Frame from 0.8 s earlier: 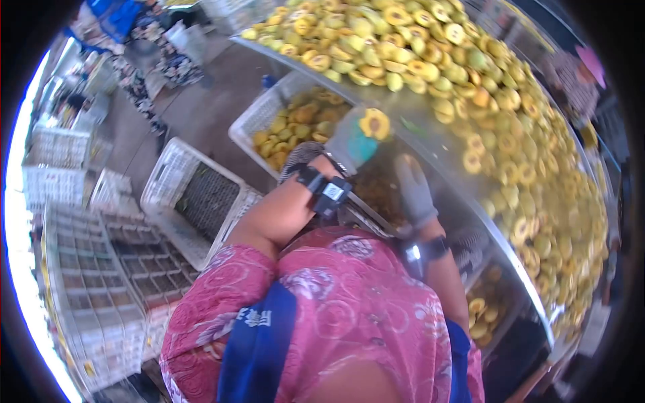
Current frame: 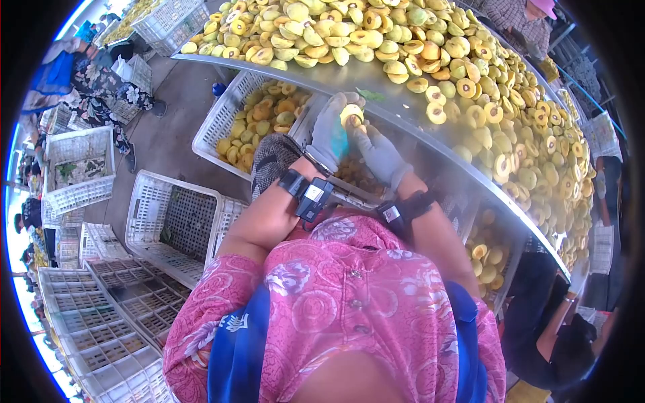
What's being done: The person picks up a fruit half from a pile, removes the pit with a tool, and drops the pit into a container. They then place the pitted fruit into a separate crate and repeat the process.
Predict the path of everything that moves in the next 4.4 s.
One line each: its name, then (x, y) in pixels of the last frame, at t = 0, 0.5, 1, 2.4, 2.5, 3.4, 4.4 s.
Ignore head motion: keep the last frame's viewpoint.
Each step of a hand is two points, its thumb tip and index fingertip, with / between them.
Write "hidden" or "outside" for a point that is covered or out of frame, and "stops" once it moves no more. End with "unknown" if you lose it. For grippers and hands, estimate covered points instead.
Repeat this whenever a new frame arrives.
yellow peach half: (352, 116) (358, 131) (310, 106) hidden hidden hidden hidden
small pitting tool: (360, 130) (356, 146) (356, 159) (394, 138) (400, 134) (380, 126) (369, 130)
yellow peach half: (395, 70) (395, 70) (395, 70) (392, 92) (399, 92) (367, 110) (366, 116)
left hand: (337, 95)/(353, 98) (353, 97)/(366, 123) (290, 83)/(307, 88) (386, 81)/(386, 77) (388, 82)/(392, 80) (351, 89)/(366, 88) (346, 90)/(371, 102)
right hand: (354, 132)/(364, 121) (355, 142)/(348, 157) (364, 148)/(354, 167) (394, 138)/(384, 150) (399, 133)/(387, 145) (373, 128)/(376, 129) (361, 133)/(369, 134)

